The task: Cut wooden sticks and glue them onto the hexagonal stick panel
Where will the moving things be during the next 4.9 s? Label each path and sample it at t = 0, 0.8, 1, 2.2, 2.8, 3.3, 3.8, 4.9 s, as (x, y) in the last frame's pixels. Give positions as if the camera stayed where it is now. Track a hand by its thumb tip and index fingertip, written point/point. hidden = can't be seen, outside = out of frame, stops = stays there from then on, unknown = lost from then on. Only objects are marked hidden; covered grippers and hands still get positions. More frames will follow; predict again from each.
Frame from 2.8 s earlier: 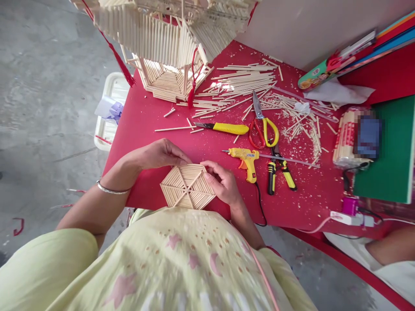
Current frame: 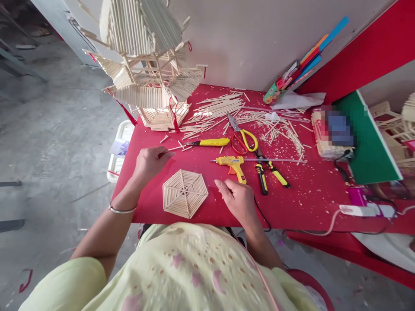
thin wooden stick: (170, 150) (181, 163) (183, 166) (184, 168) (186, 165) (188, 156) (207, 161) (190, 141)
scissors with red and yellow handles: (241, 136) (241, 136) (241, 136) (241, 136) (241, 136) (241, 136) (241, 136) (220, 157)
left hand: (172, 154)/(168, 159) (175, 159)/(178, 164) (176, 164)/(179, 167) (176, 167)/(179, 171) (176, 164)/(178, 167) (184, 162)/(187, 166) (210, 165)/(213, 169) (194, 144)/(198, 146)
right hand: (216, 183)/(223, 196) (202, 168)/(198, 165) (202, 170)/(198, 167) (203, 173)/(199, 171) (205, 173)/(201, 166) (257, 173)/(259, 168) (264, 184)/(279, 173) (213, 166)/(220, 145)

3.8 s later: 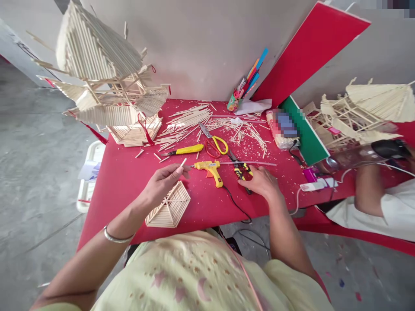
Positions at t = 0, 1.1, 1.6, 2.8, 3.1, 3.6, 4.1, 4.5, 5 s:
thin wooden stick: (180, 167) (162, 151) (160, 150) (164, 152) (161, 170) (161, 177) (164, 179) stops
scissors with red and yellow handles: (213, 140) (193, 161) (188, 160) (211, 140) (212, 138) (208, 139) stops
left hand: (183, 169)/(187, 173) (165, 152)/(170, 155) (166, 152)/(169, 159) (167, 152)/(166, 155) (159, 169)/(162, 170) (155, 174)/(156, 178) (151, 178)/(154, 180) stops
right hand: (238, 179)/(249, 168) (186, 170)/(191, 150) (180, 171)/(181, 152) (203, 144)/(213, 137) (212, 142)/(217, 133) (179, 177)/(176, 175) (184, 180)/(178, 178) stops

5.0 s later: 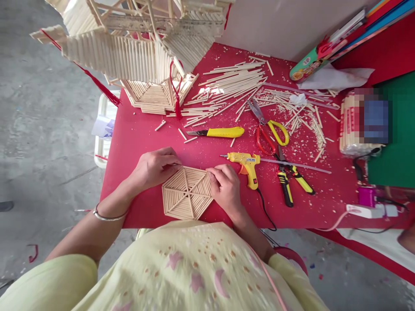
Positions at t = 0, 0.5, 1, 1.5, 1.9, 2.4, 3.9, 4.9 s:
thin wooden stick: (189, 168) (186, 167) (211, 136) (222, 117) (222, 112) (217, 122) (233, 135) (227, 143)
scissors with red and yellow handles: (267, 128) (267, 128) (266, 124) (297, 106) (252, 159) (268, 121) (272, 121) (272, 121)
black and yellow pliers: (289, 175) (289, 175) (289, 175) (289, 175) (289, 175) (289, 175) (239, 158) (231, 162)
left hand: (178, 166)/(180, 167) (178, 164)/(179, 166) (203, 149)/(196, 150) (219, 136)/(207, 139) (222, 130)/(207, 136) (214, 137)/(201, 140) (231, 158)/(212, 155) (216, 163)/(208, 168)
right hand: (212, 175)/(206, 171) (214, 176)/(208, 168) (270, 141)/(279, 121) (285, 118)/(304, 100) (243, 166)/(247, 147) (259, 127)/(269, 122) (247, 175)/(241, 149) (237, 174)/(233, 146)

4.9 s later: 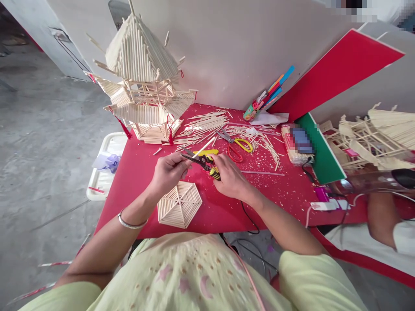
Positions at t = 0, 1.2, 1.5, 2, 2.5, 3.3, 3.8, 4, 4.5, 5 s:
thin wooden stick: (200, 150) (186, 146) (187, 149) (181, 152) (181, 151) (178, 163) (179, 161) (179, 161) (179, 161) (175, 161)
scissors with red and yellow handles: (235, 144) (235, 144) (235, 144) (235, 144) (235, 144) (231, 142) (235, 143) (236, 144) (242, 141) (194, 167)
black and yellow pliers: (207, 167) (214, 161) (209, 164) (203, 166) (204, 164) (207, 144) stops
left hand: (195, 161)/(191, 168) (189, 157)/(191, 155) (186, 154)/(188, 160) (184, 151)/(183, 162) (183, 152)/(184, 154) (180, 158)/(183, 159) (181, 159)/(183, 159) (183, 160)/(184, 159) (181, 161)/(184, 160) (179, 159)/(181, 161)
right hand: (213, 177)/(207, 157) (225, 175)/(216, 158) (219, 179)/(210, 171) (216, 188)/(205, 181) (215, 183)/(203, 177) (234, 154)/(234, 139) (236, 152)/(241, 135) (234, 154)/(242, 139) (241, 149)/(248, 138) (189, 180)/(193, 162)

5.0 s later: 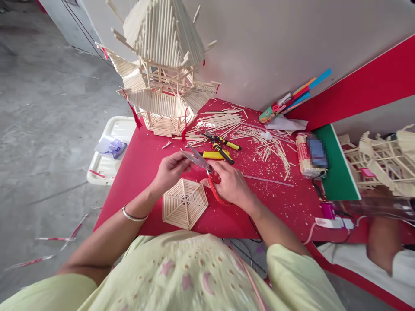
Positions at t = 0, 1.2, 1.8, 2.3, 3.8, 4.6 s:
thin wooden stick: (188, 160) (188, 163) (194, 174) (196, 180) (196, 182) (199, 171)
scissors with red and yellow handles: (209, 171) (237, 154) (254, 156) stops
left hand: (193, 159)/(193, 161) (190, 158)/(191, 159) (200, 174)/(200, 173) (197, 179)/(199, 181) (196, 180)/(200, 185) (200, 172)/(204, 171)
right hand: (200, 182)/(205, 163) (228, 160)/(234, 153) (244, 167)/(246, 155) (212, 191)/(208, 186) (206, 193)/(204, 190) (228, 171)/(225, 165)

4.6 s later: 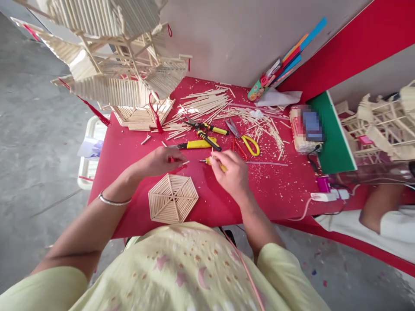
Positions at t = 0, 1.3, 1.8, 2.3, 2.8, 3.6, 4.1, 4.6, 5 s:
thin wooden stick: (182, 164) (166, 150) (164, 149) (166, 149) (167, 148) (170, 149) (171, 151) (179, 163) (183, 173)
scissors with red and yellow handles: (241, 139) (187, 162) (180, 161) (183, 161) (181, 162) (192, 161) (187, 164) (241, 134) (240, 146)
left hand: (183, 165)/(187, 164) (174, 151)/(172, 145) (169, 149)/(165, 144) (169, 150)/(167, 144) (170, 151)/(168, 144) (173, 150)/(171, 146) (174, 151)/(172, 148) (186, 161)/(182, 161) (184, 173)/(184, 175)
right hand: (212, 160)/(209, 153) (181, 171)/(188, 153) (180, 169)/(182, 153) (183, 168)/(183, 153) (181, 169)/(181, 157) (190, 168)/(190, 156) (188, 170)/(187, 158) (233, 139)/(245, 132) (225, 163)/(224, 154)

